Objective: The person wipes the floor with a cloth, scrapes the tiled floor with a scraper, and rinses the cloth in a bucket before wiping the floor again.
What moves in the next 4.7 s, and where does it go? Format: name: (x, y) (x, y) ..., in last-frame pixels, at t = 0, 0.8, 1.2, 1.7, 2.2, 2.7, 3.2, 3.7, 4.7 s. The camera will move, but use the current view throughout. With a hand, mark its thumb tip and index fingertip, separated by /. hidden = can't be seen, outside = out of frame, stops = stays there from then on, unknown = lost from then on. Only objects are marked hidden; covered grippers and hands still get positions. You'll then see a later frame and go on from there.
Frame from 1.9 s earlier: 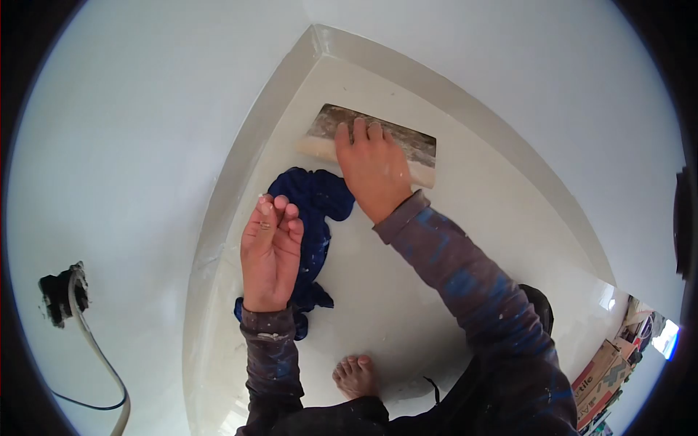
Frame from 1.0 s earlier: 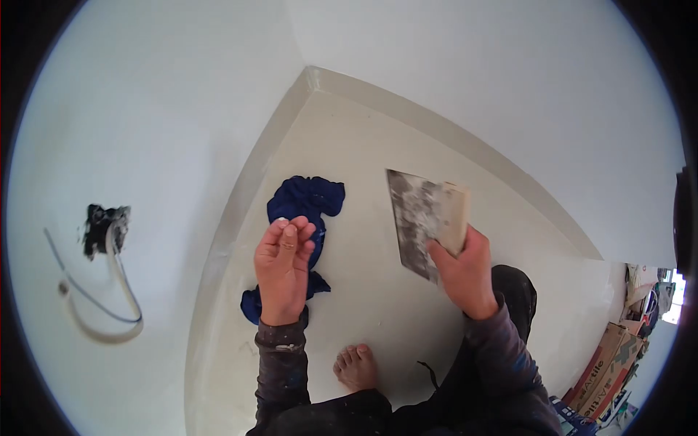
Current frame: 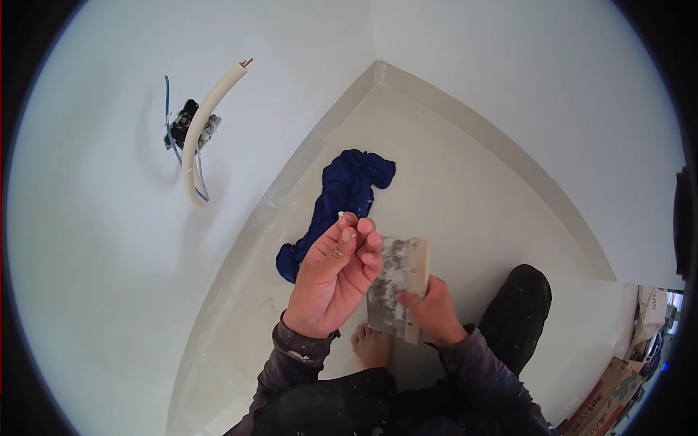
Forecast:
wide scraper with wooden handle: (397, 288) (330, 347) (332, 335) (338, 331) stops
dark blue cloth: (339, 203) (339, 203) (339, 203) (346, 176) (363, 155) (424, 182) (436, 190) (397, 173) (372, 151)
left hand: (342, 231)/(344, 220) (333, 227)/(338, 219) (339, 211)/(336, 196) (376, 132)/(369, 121) (431, 121)/(422, 107) (502, 178)/(501, 163) (439, 185)/(439, 164) (405, 181)/(392, 170) (376, 157)/(369, 154)
right hand: (400, 295)/(399, 285) (312, 329)/(310, 316) (335, 326)/(338, 314) (435, 256)/(433, 234) (483, 240)/(477, 213) (520, 203)/(521, 191) (508, 196)/(521, 180) (439, 130)/(431, 115) (378, 76)/(373, 62)

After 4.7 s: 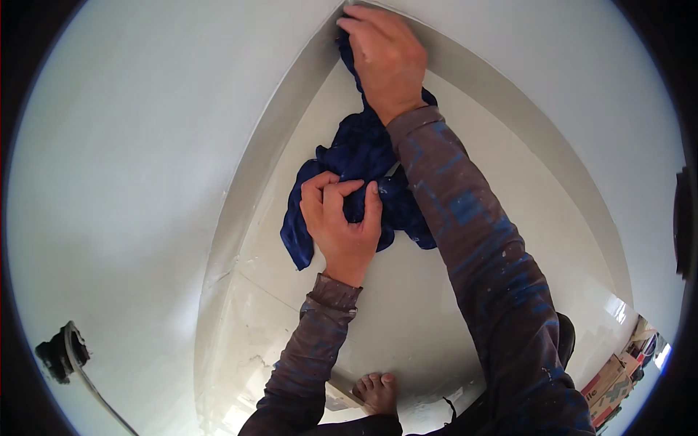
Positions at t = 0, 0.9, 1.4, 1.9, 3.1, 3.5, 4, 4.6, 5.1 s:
dark blue cloth: (360, 158) (360, 160) (361, 158) (358, 157) (368, 169) (400, 189) (369, 172) (379, 160) (396, 141)
right hand: (360, 27)/outside (354, 52)/(345, 23) (366, 44)/(362, 25) (351, 56)/(350, 34) (367, 64)/(369, 51) (410, 76)/(427, 65) (351, 46)/(365, 28) (344, 50)/(363, 25) (326, 64)/(351, 38)

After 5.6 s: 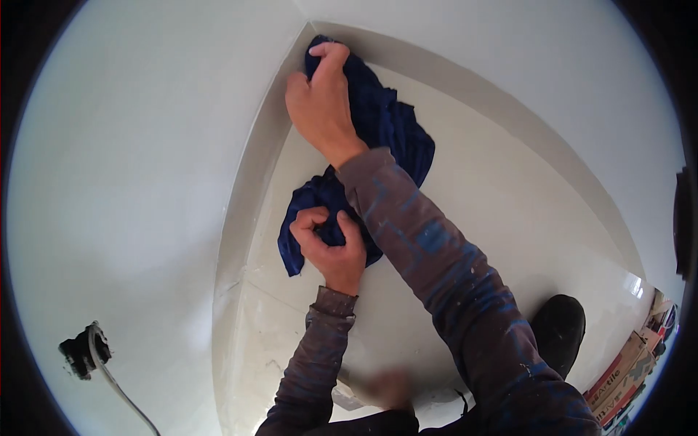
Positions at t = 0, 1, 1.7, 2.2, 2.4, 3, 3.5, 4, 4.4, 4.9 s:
dark blue cloth: (369, 142) (371, 181) (391, 139) (401, 148) (397, 155) (399, 150) (395, 151) (395, 154) (408, 173) (395, 168)
left hand: (340, 213)/(323, 215) (356, 174)/(334, 147) (325, 56)/(313, 51) (338, 66)/(332, 60) (343, 74)/(340, 72) (337, 63)/(322, 57) (333, 73)/(327, 57) (348, 71)/(331, 57) (398, 105)/(382, 87) (323, 77)/(309, 71)
right hand: (296, 79)/(315, 58) (372, 147)/(363, 135) (466, 163)/(457, 155) (464, 165)/(459, 161) (465, 166)/(461, 163) stops

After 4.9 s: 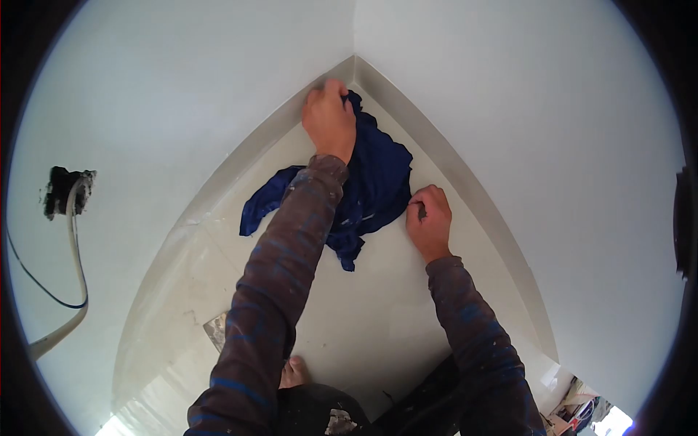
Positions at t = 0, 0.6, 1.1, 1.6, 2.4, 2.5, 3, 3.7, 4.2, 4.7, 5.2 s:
dark blue cloth: (362, 185) (356, 184) (358, 186) (355, 184) (353, 184) (350, 186) (293, 215) (295, 172) (218, 255) (267, 194) (232, 244)
left hand: (344, 99)/(337, 89) (354, 115)/(356, 96) (358, 113)/(363, 100) (333, 152)/(329, 130) (341, 146)/(335, 123) (327, 154)/(321, 131) (244, 239)/(231, 229) (223, 273)/(216, 259) (185, 274)/(185, 269) (201, 267)/(200, 256) (181, 260)/(177, 253)
right hand: (415, 201)/(416, 204) (414, 205)/(415, 208) (418, 207)/(419, 210) (418, 203)/(420, 205) (421, 204)/(421, 207) (420, 204)/(420, 207) (422, 205)/(422, 207) (337, 116)/(358, 102) (217, 226)/(223, 202) (305, 133)/(320, 123) (241, 189)/(243, 180)

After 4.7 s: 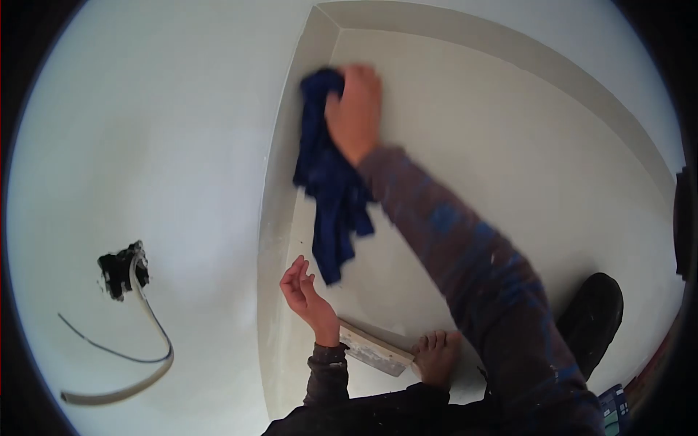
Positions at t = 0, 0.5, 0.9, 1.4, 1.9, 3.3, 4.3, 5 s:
dark blue cloth: (330, 174) (321, 241) (331, 270) (349, 126) (311, 281) hidden hidden hidden
left hand: (300, 277)/(296, 267) (279, 279)/(273, 274) (295, 281)/(286, 268) (321, 252)/(316, 237) (285, 308)/(281, 303) unknown
right hand: (332, 98)/(339, 80) (305, 184)/(303, 175) (325, 213)/(320, 191) (346, 57)/(342, 44) (296, 252)/(294, 243) unknown

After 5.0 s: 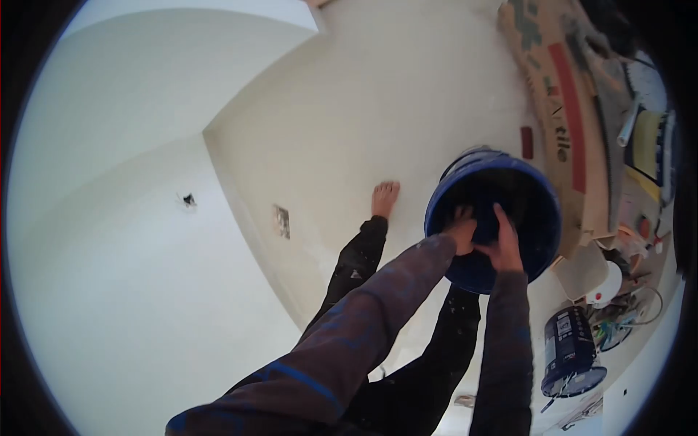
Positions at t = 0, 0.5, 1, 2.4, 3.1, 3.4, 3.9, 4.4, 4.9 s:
dark blue cloth: (485, 223) (479, 217) (490, 246) (467, 231) (490, 242) (494, 219) (495, 232) (496, 247) (504, 229)
left hand: (470, 247)/(472, 222) (471, 212)/(468, 210) (483, 207)/(486, 211) (476, 250)/(463, 232) (469, 189)/(502, 200) (500, 189)/(497, 188) (494, 181)/(483, 172) (483, 192)/(493, 196) (490, 224)/(491, 224)
right hand: (496, 210)/(495, 211) (476, 210)/(481, 200) (479, 269)/(503, 239) (474, 243)/(474, 222) (503, 242)/(474, 234) (473, 227)/(477, 223) (487, 239)/(483, 234) (512, 265)/(471, 253) (502, 230)/(505, 226)

